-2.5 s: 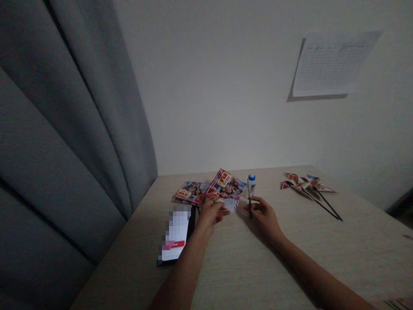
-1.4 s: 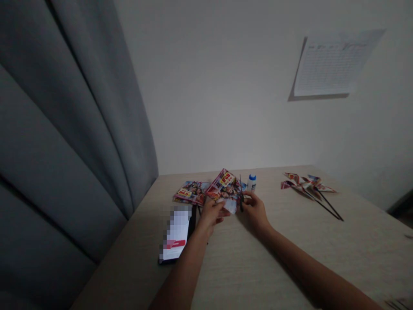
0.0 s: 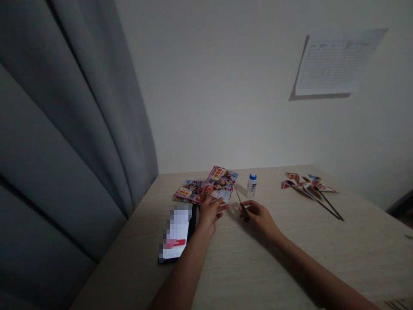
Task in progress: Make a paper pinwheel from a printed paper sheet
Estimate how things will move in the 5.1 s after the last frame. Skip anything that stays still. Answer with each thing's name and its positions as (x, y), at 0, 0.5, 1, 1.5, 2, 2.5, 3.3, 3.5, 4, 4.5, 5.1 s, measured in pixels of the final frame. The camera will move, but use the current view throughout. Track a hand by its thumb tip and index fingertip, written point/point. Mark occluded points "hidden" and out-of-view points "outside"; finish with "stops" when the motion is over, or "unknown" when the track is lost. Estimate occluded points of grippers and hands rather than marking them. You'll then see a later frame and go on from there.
black-handled scissors: (242, 207) (240, 210) (238, 215) stops
right hand: (240, 209)/(240, 208) (240, 214)/(239, 214) (238, 220)/(238, 221) stops

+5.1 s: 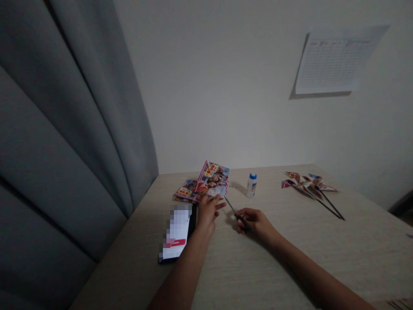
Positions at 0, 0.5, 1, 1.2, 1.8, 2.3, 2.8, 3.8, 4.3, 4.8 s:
colorful printed paper square: (214, 180) (216, 181) (217, 181) (217, 181) (217, 182) (218, 184) stops

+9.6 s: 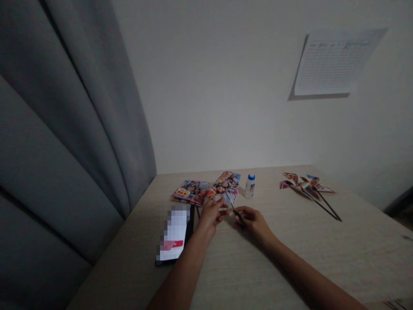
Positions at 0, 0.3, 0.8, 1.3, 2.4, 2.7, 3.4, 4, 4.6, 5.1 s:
colorful printed paper square: (223, 188) (224, 188) (224, 189) (224, 189) (226, 188) (227, 188) (227, 189) (227, 189) (219, 187) (226, 197)
black-handled scissors: (235, 211) (235, 210) (235, 210) (235, 210) (236, 210) (236, 210) (236, 210) (236, 210) (238, 210) (251, 193)
right hand: (235, 218)/(234, 214) (235, 217)/(234, 213) (235, 216)/(234, 213) (235, 218)/(234, 214) (235, 217)/(235, 213) (235, 217)/(235, 212) (235, 217)/(235, 213) (235, 218)/(235, 213) (239, 218)/(236, 214) (253, 201)/(253, 192)

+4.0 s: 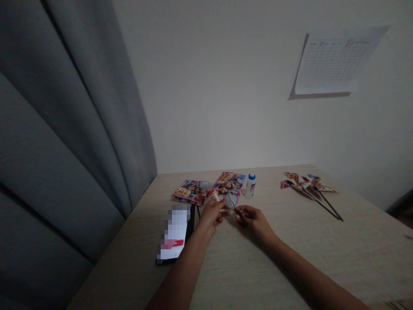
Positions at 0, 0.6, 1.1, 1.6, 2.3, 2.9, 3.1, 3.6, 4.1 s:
colorful printed paper square: (227, 189) (219, 186) (226, 196) (228, 198) (232, 197) (232, 194) stops
black-handled scissors: (236, 209) (238, 210) (252, 193) (249, 197) (250, 198) stops
left hand: (228, 198)/(225, 201) (221, 194)/(219, 196) (224, 203)/(222, 203) (224, 202)/(220, 205) (222, 199)/(217, 205) (228, 202)/(225, 200) (224, 200)/(222, 198) (235, 206)/(234, 204) (232, 206)/(232, 202)
right hand: (236, 217)/(235, 212) (239, 217)/(236, 214) (254, 201)/(254, 192) (249, 205)/(249, 195) (249, 205)/(250, 197) (247, 202)/(251, 196) stops

